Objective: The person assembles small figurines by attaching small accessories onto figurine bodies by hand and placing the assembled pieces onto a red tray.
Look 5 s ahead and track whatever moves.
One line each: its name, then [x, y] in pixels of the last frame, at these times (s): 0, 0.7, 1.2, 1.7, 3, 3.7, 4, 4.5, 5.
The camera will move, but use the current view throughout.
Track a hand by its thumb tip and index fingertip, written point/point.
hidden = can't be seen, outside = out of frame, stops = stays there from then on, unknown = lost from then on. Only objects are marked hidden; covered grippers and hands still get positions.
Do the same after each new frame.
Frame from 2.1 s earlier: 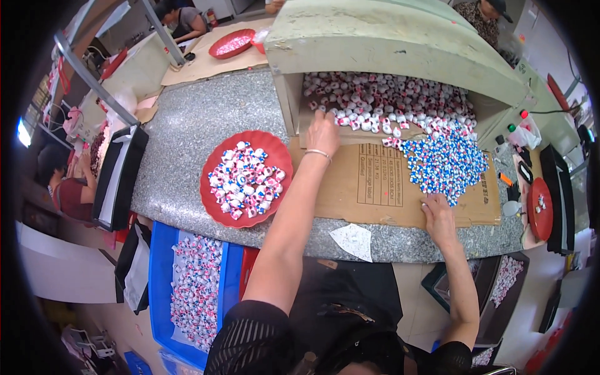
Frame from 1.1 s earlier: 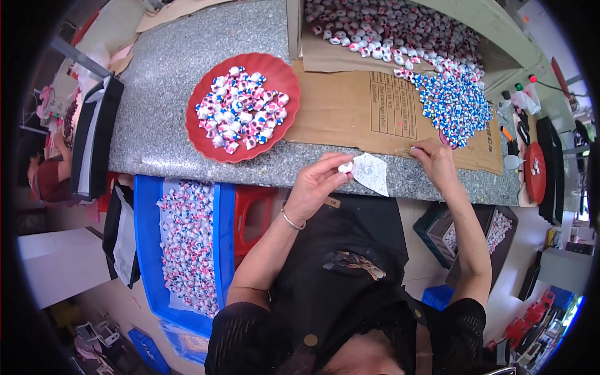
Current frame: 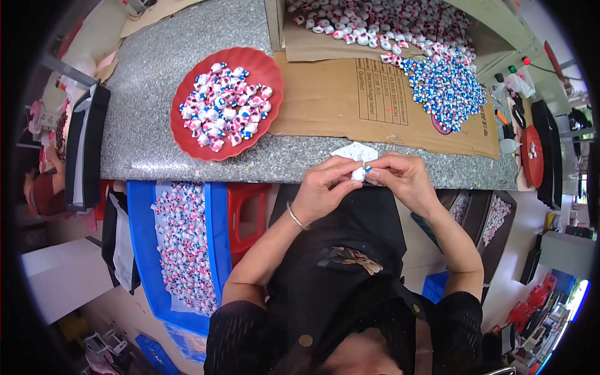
white and pink figurine body: hidden hidden hidden [341, 80] [338, 167] [354, 176] [248, 100] hidden hidden
small blue and white accessory: hidden hidden [436, 137] [414, 133] [363, 157] [361, 175] hidden hidden hidden
small blue and white accessory: hidden hidden hidden hidden hidden hidden hidden [435, 133] [416, 131]
left hand: [357, 182]/[363, 165] [232, 101]/[225, 72] [337, 44]/[339, 35] [341, 83]/[343, 72] [339, 176]/[337, 159] [350, 177]/[363, 171] [249, 110]/[246, 83] [335, 46]/[331, 37] [353, 82]/[351, 66]
right hand: [371, 174]/[365, 170] [447, 129]/[446, 124] [435, 142]/[437, 134] [415, 137]/[415, 130] [368, 161]/[369, 155] [367, 179]/[361, 172] [437, 128]/[436, 122] [434, 137]/[436, 129] [419, 134]/[418, 129]

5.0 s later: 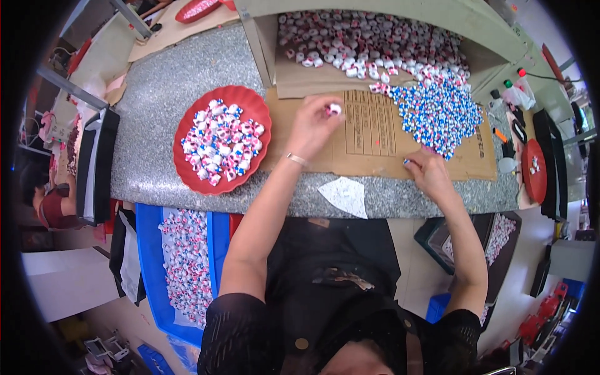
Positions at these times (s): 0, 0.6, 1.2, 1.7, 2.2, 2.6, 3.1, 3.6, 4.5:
white and pink figurine body: [334, 110] [306, 200] [333, 202] [343, 214] hidden hidden hidden hidden hidden
small blue and white accessory: [407, 162] [348, 193] [351, 196] [350, 213] hidden hidden hidden hidden hidden
white and pink figurine body: hidden hidden hidden hidden hidden hidden hidden [300, 192] [341, 207]
left hand: [341, 118]/[338, 101] [308, 212]/[307, 190] [334, 210]/[330, 196] [341, 214]/[354, 208] [247, 141]/[238, 114] [323, 78]/[322, 68] [320, 69]/[321, 54] [302, 201]/[303, 181] [339, 214]/[341, 199]
right hand: [410, 165]/[409, 160] [356, 198]/[354, 194] [353, 202]/[351, 196] [354, 217]/[348, 210] [420, 139]/[418, 136] [416, 154]/[413, 147] [417, 165]/[417, 160] [356, 197]/[357, 195] [352, 204]/[348, 201]

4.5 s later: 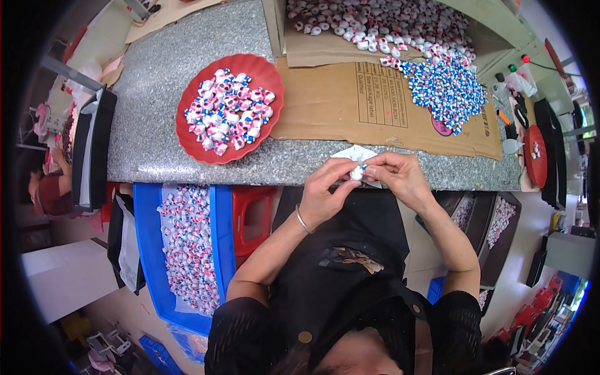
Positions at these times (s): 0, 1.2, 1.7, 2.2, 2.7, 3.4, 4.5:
white and pink figurine body: hidden hidden hidden [328, 131] [320, 170] [340, 172] hidden
left hand: [353, 181]/[357, 165] [300, 35]/[299, 26] [299, 24]/[300, 13] [329, 136]/[330, 120] [313, 171]/[320, 157] [339, 181]/[338, 165] [238, 114]/[226, 83]
right hand: [367, 170]/[363, 167] [404, 113]/[403, 107] [389, 122]/[394, 121] [404, 138]/[403, 136] [375, 166]/[374, 160] [368, 166]/[369, 161] [421, 107]/[421, 101]

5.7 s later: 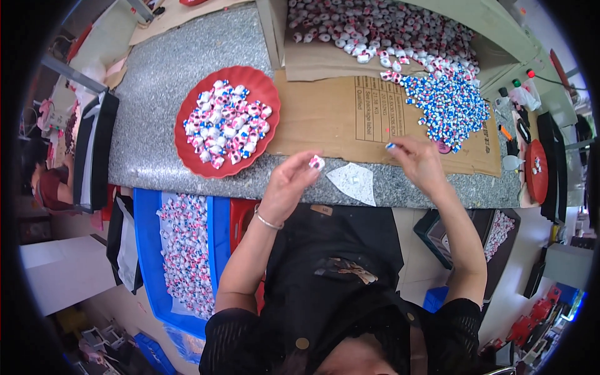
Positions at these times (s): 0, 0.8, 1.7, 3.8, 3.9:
white and pink figurine body: [317, 163] [327, 189] [350, 195] hidden hidden
small blue and white accessory: [390, 146] [355, 181] [359, 196] hidden hidden
small translucent glue bottle: [511, 163] [511, 163] [511, 163] [374, 183] [375, 184]
left hand: [315, 174]/[318, 152] [329, 200]/[327, 183] [344, 195]/[353, 187] [244, 170]/[224, 150] [244, 171]/[224, 150]
right hand: [392, 151]/[392, 145] [360, 183]/[360, 179] [364, 204]/[364, 191] [387, 191]/[385, 174] [388, 191]/[386, 174]

